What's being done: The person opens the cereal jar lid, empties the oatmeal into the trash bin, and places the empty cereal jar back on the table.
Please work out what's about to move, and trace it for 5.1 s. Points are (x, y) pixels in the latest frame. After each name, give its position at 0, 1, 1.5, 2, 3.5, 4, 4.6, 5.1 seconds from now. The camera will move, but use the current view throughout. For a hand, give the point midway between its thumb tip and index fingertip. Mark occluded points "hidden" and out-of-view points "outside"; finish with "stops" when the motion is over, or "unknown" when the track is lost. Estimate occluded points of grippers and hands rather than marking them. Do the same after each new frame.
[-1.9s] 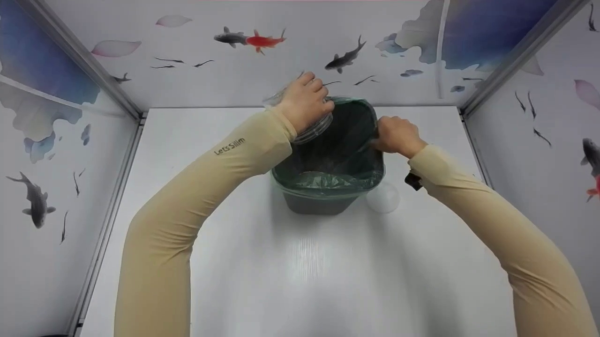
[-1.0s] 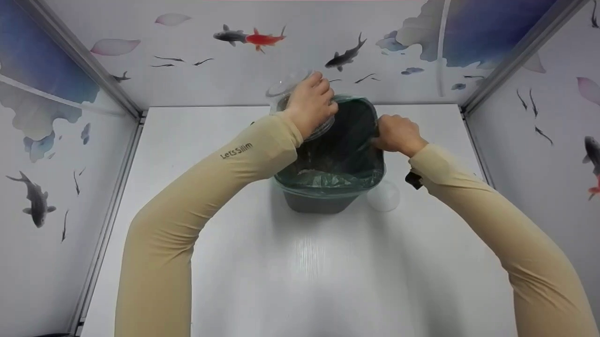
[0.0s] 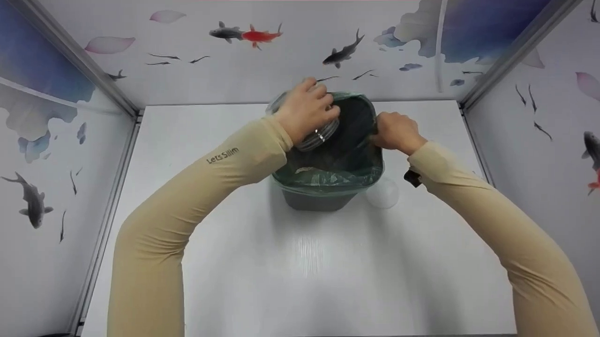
clear plastic cereal jar: (304, 118) (306, 97) (313, 105) (299, 122) (302, 122) (298, 119) (308, 117) (312, 124)
left hand: (323, 117) (324, 97) (323, 113) (325, 128) (330, 124) (328, 126) (342, 137) (341, 139)

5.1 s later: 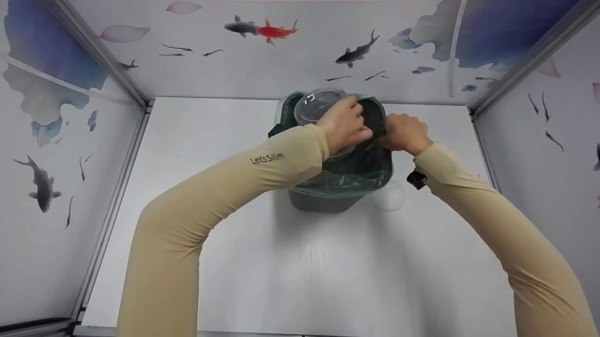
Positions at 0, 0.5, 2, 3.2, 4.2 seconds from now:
clear plastic cereal jar: (324, 122) (309, 119) (257, 111) (238, 171) (286, 219)
left hand: (353, 139) (338, 126) (268, 114) (242, 175) (286, 220)
right hand: (390, 142) (394, 143) (402, 135) (407, 153) (412, 157)

